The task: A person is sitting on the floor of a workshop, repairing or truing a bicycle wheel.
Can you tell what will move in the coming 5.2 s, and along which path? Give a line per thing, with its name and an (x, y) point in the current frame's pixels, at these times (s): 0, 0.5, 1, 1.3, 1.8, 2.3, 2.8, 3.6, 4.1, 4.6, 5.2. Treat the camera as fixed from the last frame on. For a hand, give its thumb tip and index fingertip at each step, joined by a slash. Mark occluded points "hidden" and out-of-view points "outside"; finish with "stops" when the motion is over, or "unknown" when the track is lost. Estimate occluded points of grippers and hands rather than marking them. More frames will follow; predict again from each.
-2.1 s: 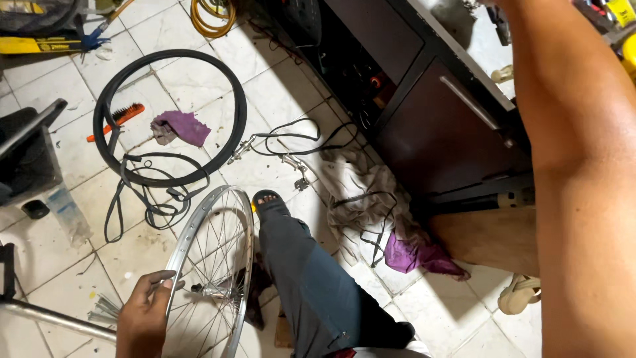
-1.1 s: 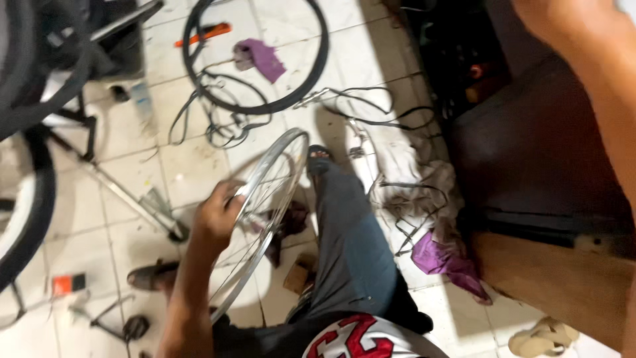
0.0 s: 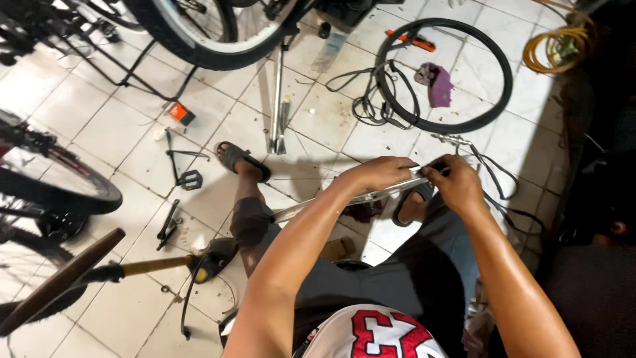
silver spoked bicycle wheel without tire: (360, 197) (366, 193) (367, 196) (368, 195) (379, 190) (405, 172) (400, 181) (389, 189) (392, 188) (384, 184) (387, 186)
left hand: (407, 173)/(413, 171) (410, 168)/(415, 174) (423, 170)/(420, 175) (424, 167)/(420, 172) (428, 167)/(423, 170) (422, 156)/(440, 151) (421, 161)/(431, 160) (419, 163)/(422, 161) (426, 162)/(431, 162) (420, 157)/(425, 157) (418, 160)/(421, 160)
right hand: (423, 169)/(431, 167) (429, 170)/(434, 173) (432, 168)/(437, 173) (435, 169)/(440, 167) (436, 166)/(441, 164) (433, 173)/(429, 170) (405, 173)/(394, 177) (399, 176)/(394, 188) (406, 174)/(399, 187) (402, 173)/(392, 179) (401, 172)/(391, 179)

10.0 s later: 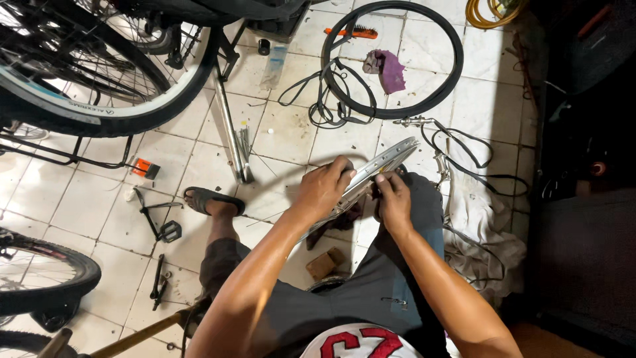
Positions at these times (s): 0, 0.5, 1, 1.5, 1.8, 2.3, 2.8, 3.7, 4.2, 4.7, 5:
silver spoked bicycle wheel without tire: (344, 199) (345, 200) (346, 208) (332, 216) (329, 219) (332, 217) (339, 222) (343, 224) (350, 209) (314, 195) (301, 188)
small dark spoke wrench: (348, 166) hidden hidden hidden (399, 179) (397, 185) (409, 180) (414, 183) (371, 198) (320, 195) (306, 194)
left hand: (353, 175)/(349, 168) (360, 183)/(354, 180) (358, 186)/(352, 182) (372, 205)/(370, 188) (372, 207)/(371, 189) (372, 200)/(375, 187) (379, 193)/(381, 182) (380, 189)/(383, 196) (350, 213)/(355, 214) (311, 209)/(315, 211) (302, 207)/(306, 209)
right hand: (379, 176)/(375, 181) (361, 188)/(363, 180) (371, 183)/(371, 183) (395, 178)/(403, 177) (389, 183)/(398, 180) (388, 189)/(394, 184) (399, 183)/(407, 177) (403, 188)/(412, 183) (361, 202)/(371, 195) (313, 194)/(322, 189) (302, 194)/(306, 188)

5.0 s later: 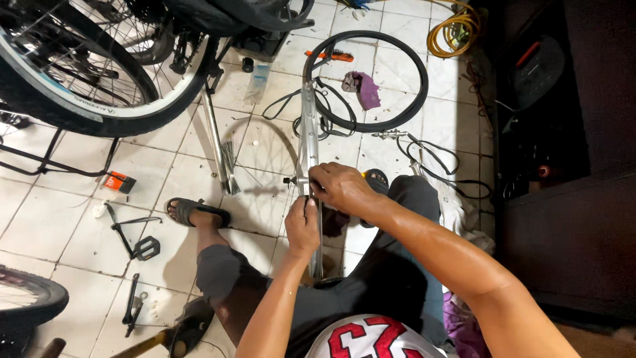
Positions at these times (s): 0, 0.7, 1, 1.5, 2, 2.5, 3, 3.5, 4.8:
silver spoked bicycle wheel without tire: (309, 181) (298, 182) (292, 184) (295, 197) (309, 199) (308, 198) stops
small dark spoke wrench: (316, 185) (307, 193) (301, 170) (321, 200) (343, 206) (344, 206) (342, 202) (342, 203) (345, 208)
left hand: (309, 200)/(311, 203) (299, 175)/(302, 200) (291, 165)/(301, 180) (310, 182)/(310, 199) (329, 185)/(328, 204) (333, 182)/(329, 202) (334, 181)/(334, 203) (333, 184)/(331, 202) (332, 191)/(331, 204)
right hand: (312, 185)/(316, 179) (301, 197)/(304, 190) (300, 178)/(301, 170) (317, 201)/(314, 195) (337, 208)/(338, 203) stops

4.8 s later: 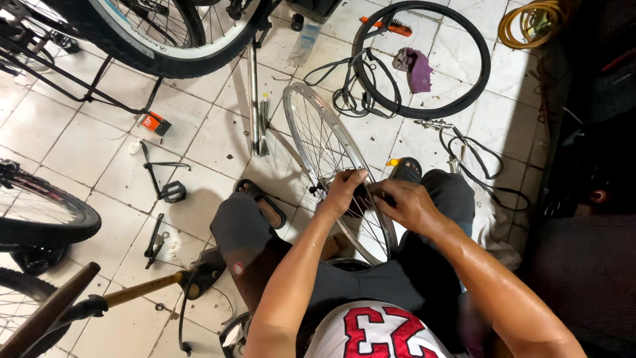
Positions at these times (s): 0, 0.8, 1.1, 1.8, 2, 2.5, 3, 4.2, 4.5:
small dark spoke wrench: (380, 196) (380, 197) (381, 193) (396, 176) (388, 182) (380, 188) (371, 185) (355, 181) (357, 179)
left hand: (368, 174)/(363, 187) (369, 172)/(362, 188) (369, 172)/(363, 188) (366, 174)/(366, 183) (368, 175)/(363, 175) (328, 145)/(334, 148) (344, 149)/(336, 150) (344, 152)/(346, 154) (344, 152)/(348, 159)
right hand: (373, 196)/(373, 190) (373, 197)/(372, 189) (374, 197)/(373, 188) (394, 176)/(393, 172) (382, 174)/(382, 181) (367, 192)/(370, 189) (365, 188)/(365, 176) (355, 185)/(360, 180) (354, 186)/(358, 177)

